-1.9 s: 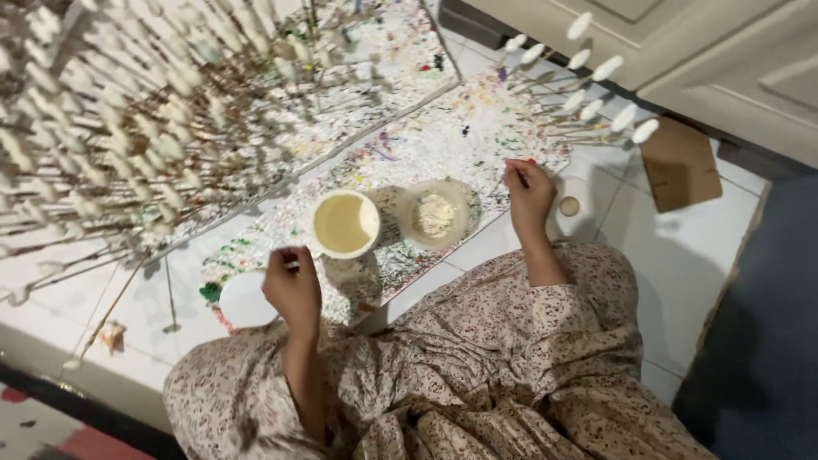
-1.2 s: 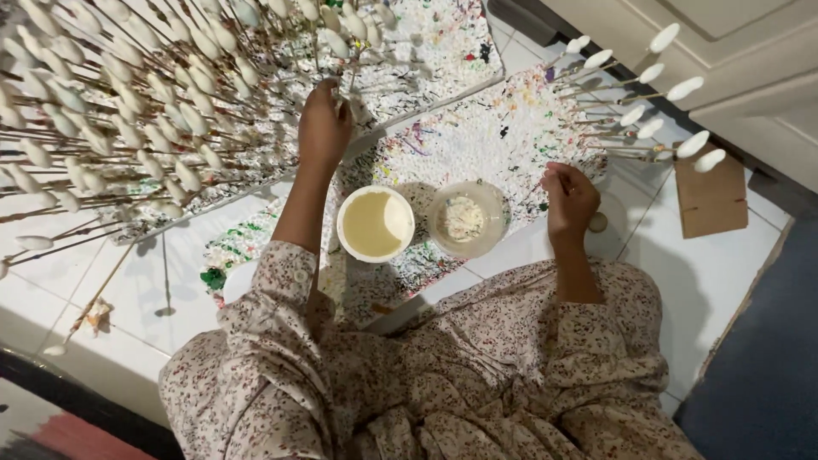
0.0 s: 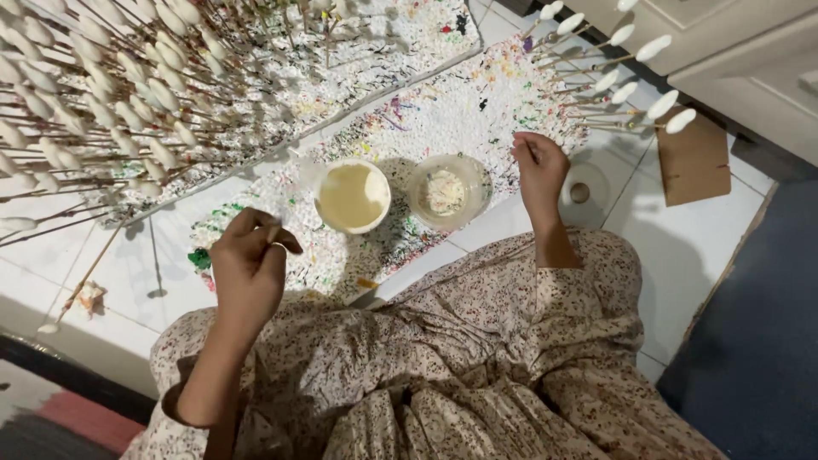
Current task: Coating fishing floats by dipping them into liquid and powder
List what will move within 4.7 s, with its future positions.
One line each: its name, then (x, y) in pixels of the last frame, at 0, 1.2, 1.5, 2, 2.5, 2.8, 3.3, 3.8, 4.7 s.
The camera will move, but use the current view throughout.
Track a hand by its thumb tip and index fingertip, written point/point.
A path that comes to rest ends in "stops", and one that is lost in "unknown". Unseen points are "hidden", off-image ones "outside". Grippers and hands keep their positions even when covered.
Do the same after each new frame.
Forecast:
white-tipped fishing float with thin stem: (276, 240) hidden hidden (331, 237) (339, 237) hidden hidden hidden (337, 219)
left hand: (276, 252)/(299, 254) (347, 198)/(352, 200) (340, 201)/(345, 206) (295, 268)/(298, 253) (310, 270)/(316, 262) (340, 212)/(347, 224) (346, 196)/(359, 205) (347, 197)/(360, 206) (300, 251)/(306, 251)

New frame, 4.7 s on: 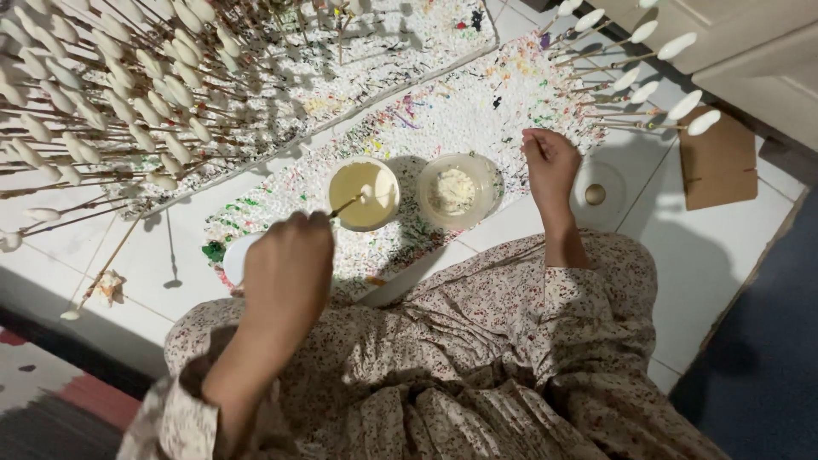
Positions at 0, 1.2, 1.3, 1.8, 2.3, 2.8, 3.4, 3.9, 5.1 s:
white-tipped fishing float with thin stem: (340, 210) hidden hidden (327, 234) (324, 239) (331, 246) (329, 238) stops
left hand: (303, 241)/(309, 242) (354, 198)/(363, 209) (340, 206)/(346, 215) (303, 264)/(300, 257) (292, 270)/(294, 263) (297, 278)/(300, 270) (300, 270)/(304, 264) stops

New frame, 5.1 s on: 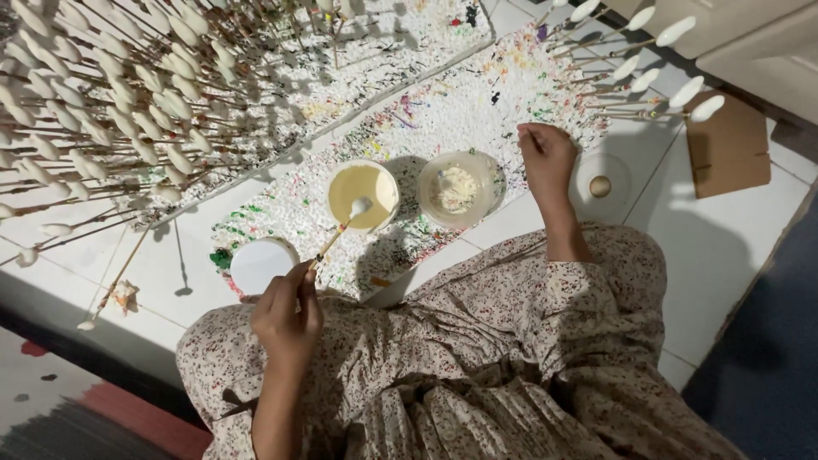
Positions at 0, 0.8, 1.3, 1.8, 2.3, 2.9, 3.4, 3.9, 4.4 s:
white-tipped fishing float with thin stem: (332, 239) (340, 219) (346, 207) (324, 243) (326, 234) stops
left hand: (302, 270)/(308, 264) (347, 210)/(356, 216) (316, 224)/(325, 231) (299, 268)/(300, 266) (310, 257)/(310, 255) (310, 266)/(311, 263) (311, 264)/(314, 262) stops
right hand: (525, 137)/(522, 128) (525, 139)/(521, 133) (525, 139)/(522, 131) (524, 138)/(521, 130) (523, 139)/(520, 132) (522, 135)/(519, 128) (519, 135)/(515, 127) (497, 141)/(494, 132) (496, 140)/(493, 133)

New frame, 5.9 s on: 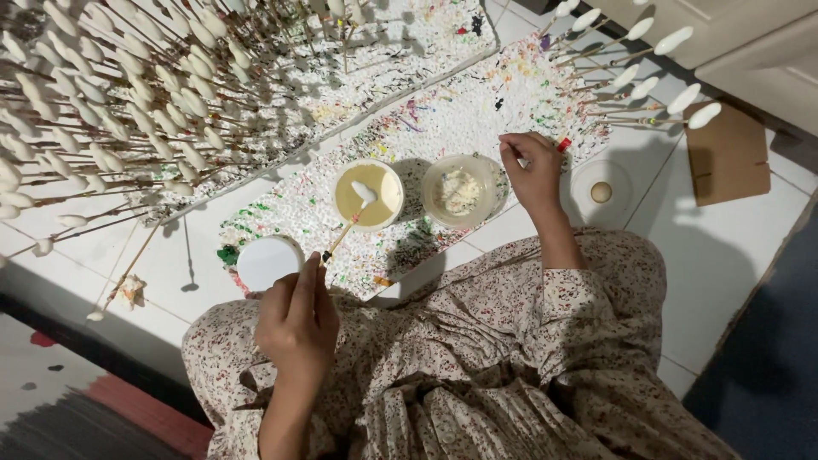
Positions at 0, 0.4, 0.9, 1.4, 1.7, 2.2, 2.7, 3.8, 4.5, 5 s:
white-tipped fishing float with thin stem: (341, 235) (342, 233) (357, 265) (331, 238) (335, 234) (341, 238) (343, 234) (318, 239) (338, 235) (354, 213)
left hand: (312, 269)/(309, 255) (311, 266)/(308, 255) (335, 285)/(334, 274) (309, 273)/(312, 266) (316, 265)/(320, 256) (323, 278)/(328, 261) (323, 272)/(330, 258) (302, 271)/(324, 266) (317, 267)/(321, 257) (326, 240)/(332, 232)

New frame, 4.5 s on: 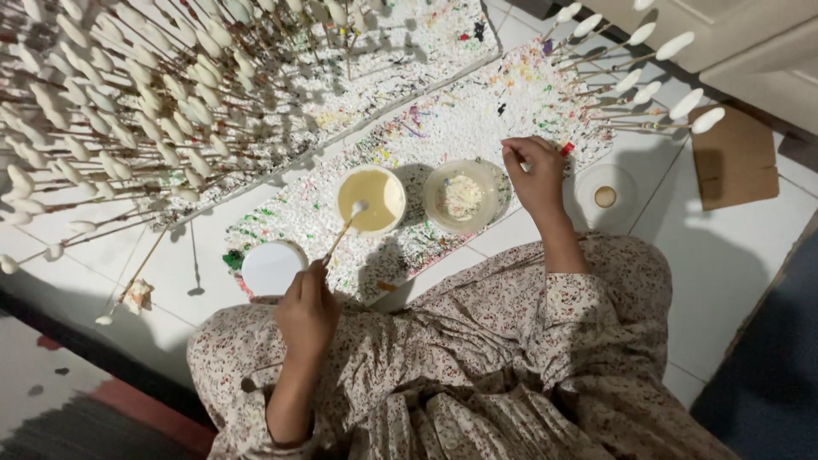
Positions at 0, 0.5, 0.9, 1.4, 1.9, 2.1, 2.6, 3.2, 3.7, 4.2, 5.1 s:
white-tipped fishing float with thin stem: (339, 239) (355, 216) (314, 225) (322, 216) (358, 209) (348, 226) (340, 238) (333, 238) stops
left hand: (318, 271)/(322, 261) (327, 244)/(333, 236) (355, 207)/(357, 218) (372, 199)/(369, 200) (328, 226)/(334, 231) (314, 252)/(324, 248) (322, 265)/(325, 260) (313, 270)/(315, 266) (312, 270)/(313, 266) (312, 273)/(314, 267) (320, 268)/(319, 263)

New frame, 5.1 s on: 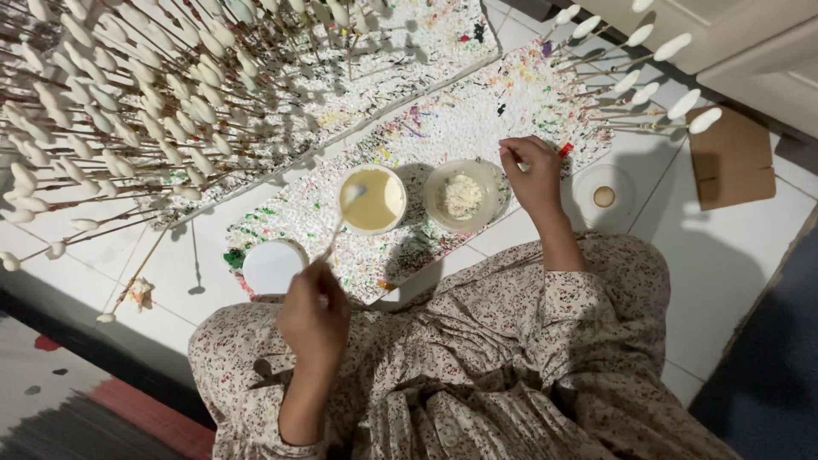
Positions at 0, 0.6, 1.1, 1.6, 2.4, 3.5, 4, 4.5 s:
white-tipped fishing float with thin stem: (334, 235) (351, 232) (357, 235) (381, 259) (374, 170) (438, 188) (447, 178) (440, 213)
left hand: (324, 267)/(322, 262) (326, 263)/(325, 258) (334, 264)/(334, 257) (356, 291)/(360, 279) (437, 223)/(431, 222) (458, 188)/(459, 197) (459, 185)/(468, 193) (419, 233)/(425, 220)
right hand: (505, 151)/(501, 145) (505, 150)/(502, 145) (507, 150)/(504, 143) (507, 152)/(506, 143) (527, 142)/(524, 136) (535, 137)/(534, 129) stops

